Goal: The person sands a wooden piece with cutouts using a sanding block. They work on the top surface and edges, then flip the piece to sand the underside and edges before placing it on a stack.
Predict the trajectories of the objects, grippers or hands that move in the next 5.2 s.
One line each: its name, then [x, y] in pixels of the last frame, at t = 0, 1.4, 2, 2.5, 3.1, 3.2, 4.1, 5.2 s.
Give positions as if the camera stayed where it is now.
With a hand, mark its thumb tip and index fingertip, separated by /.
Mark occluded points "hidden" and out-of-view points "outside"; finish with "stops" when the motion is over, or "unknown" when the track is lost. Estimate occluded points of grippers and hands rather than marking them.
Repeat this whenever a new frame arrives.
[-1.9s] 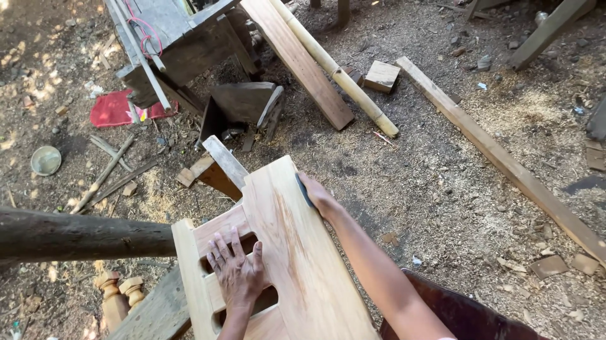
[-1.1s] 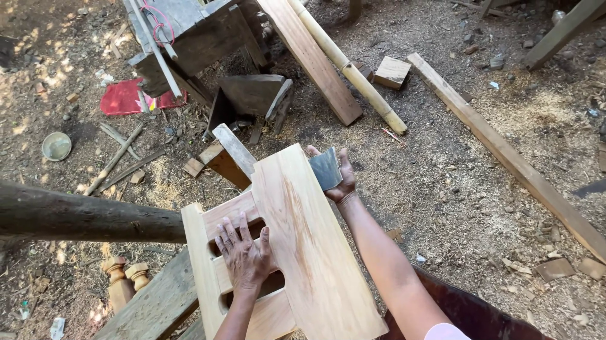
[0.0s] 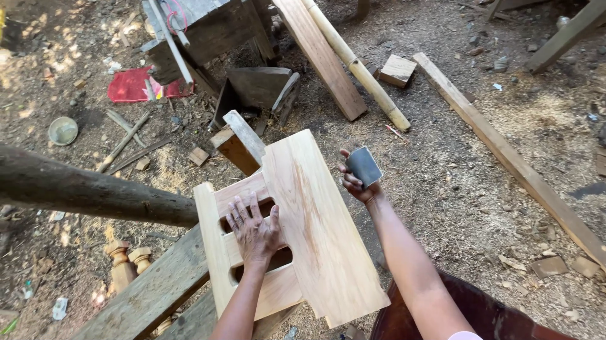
dark sanding block: [364, 167] hidden hidden hidden hidden hidden hidden [354, 211]
pale wooden piece with cutouts: [288, 233] [285, 230] [288, 229] [287, 227] [287, 227] [287, 228] [288, 226] [287, 219]
right hand: [360, 154]/[342, 149] [322, 160]/[325, 152] [296, 138]/[319, 132] [294, 144]/[319, 129] [300, 159]/[322, 141] [295, 142]/[317, 128] [317, 155]/[326, 141] [359, 189]/[340, 173]

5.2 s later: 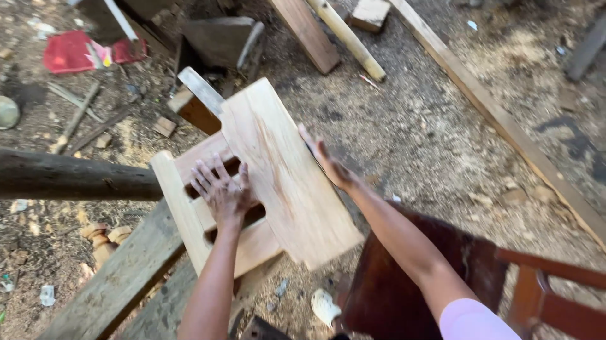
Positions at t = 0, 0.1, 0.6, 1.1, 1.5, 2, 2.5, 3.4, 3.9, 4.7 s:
dark sanding block: [320, 164] [340, 194] hidden hidden hidden [331, 201] [334, 212] [326, 217] [304, 135] [291, 104]
pale wooden piece with cutouts: [254, 181] [256, 178] [254, 183] [251, 183] [257, 186] [250, 187] [247, 195] [252, 197] [252, 195] [259, 198]
left hand: [246, 166]/[213, 155] [246, 164]/[215, 154] [241, 165]/[210, 153] [242, 166]/[215, 154] [246, 171]/[219, 158] [234, 169]/[202, 164] [250, 168]/[217, 160] [268, 181]/[238, 150] [267, 180]/[238, 150] [272, 179]/[241, 150]
right hand: [321, 141]/[303, 127] [352, 183]/[329, 163] [347, 185]/[321, 164] [364, 220]/[341, 190] [337, 194]/[325, 177] [330, 195]/[327, 196] [337, 219]/[334, 209] [321, 219]/[321, 202] [300, 136]/[299, 124] [288, 110]/[292, 98]

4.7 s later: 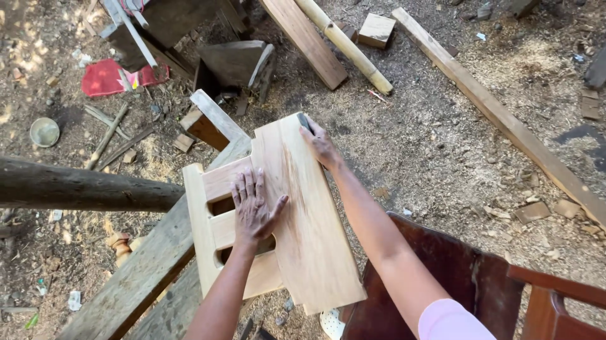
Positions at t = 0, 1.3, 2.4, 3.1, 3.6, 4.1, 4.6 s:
dark sanding block: [305, 124] [305, 127] [303, 125] [310, 145] [328, 166] [331, 179] [340, 201]
right hand: [302, 129]/[305, 117] [302, 136]/[309, 115] [302, 134]/[307, 113] [304, 156]/[310, 134] [330, 175]/[330, 161] [332, 180]/[327, 167] [341, 191]/[329, 183]

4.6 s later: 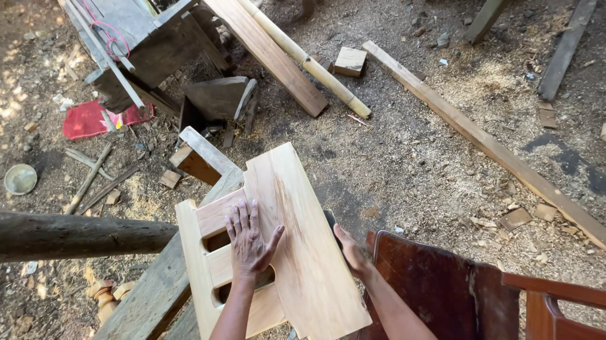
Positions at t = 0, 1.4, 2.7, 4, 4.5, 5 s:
dark sanding block: [331, 225] [350, 261] [348, 272] [362, 261] [370, 301] outside
left hand: [281, 227]/[251, 201] [260, 212]/[238, 199] [252, 214]/[227, 208] outside/[234, 339] [375, 309]/[377, 295] outside/[295, 331]
right hand: [331, 215]/[319, 208] [353, 269]/[347, 247] [351, 284]/[349, 254] [373, 263]/[366, 253] [387, 293]/[370, 293] [327, 258]/[328, 223]

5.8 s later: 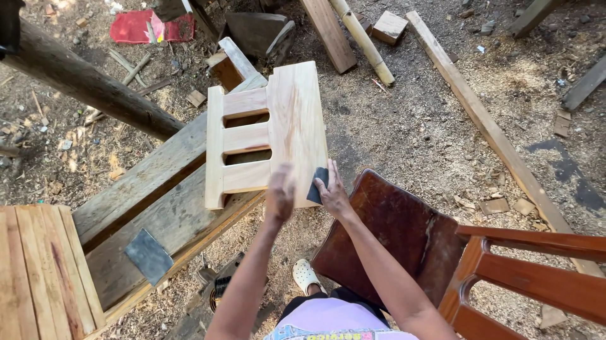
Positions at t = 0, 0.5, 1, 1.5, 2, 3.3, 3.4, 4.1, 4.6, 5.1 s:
dark sanding block: [318, 185] [320, 187] [327, 181] [314, 185] [318, 162] [306, 130] [299, 107] [324, 162] stops
pale wooden piece with cutouts: [267, 139] [257, 138] [256, 137] [253, 141] [254, 139] [249, 116] stops
left hand: [293, 181]/[290, 166] [269, 144]/[249, 132] [268, 144]/[250, 133] [271, 151]/[250, 138] [278, 153]/[247, 135] [275, 131]/[250, 114] stops
right hand: [317, 178]/[330, 159] [320, 167]/[334, 166] [334, 145]/[333, 155] [311, 148]/[317, 164] [309, 129]/[317, 143] [298, 99]/[305, 112] [291, 76]/[298, 88] [318, 142]/[323, 157] [312, 135]/[317, 148] [313, 132]/[319, 146]

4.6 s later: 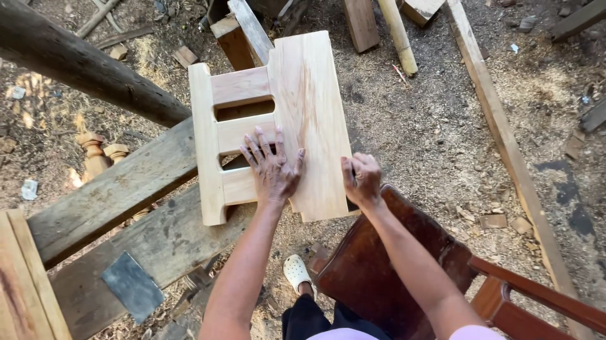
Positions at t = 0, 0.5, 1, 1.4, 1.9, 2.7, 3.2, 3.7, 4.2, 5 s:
dark sanding block: [351, 194] [351, 192] [360, 190] hidden hidden [337, 140] [343, 145] [349, 150] [350, 150] hidden
right hand: [346, 159]/[348, 173] [347, 154]/[349, 169] [364, 154]/[361, 173] [360, 139]/[358, 156] [356, 131]/[353, 149] [324, 98]/[333, 112] [334, 119]/[343, 137] [351, 108]/[349, 129] [356, 109]/[347, 125] [358, 142]/[353, 158]

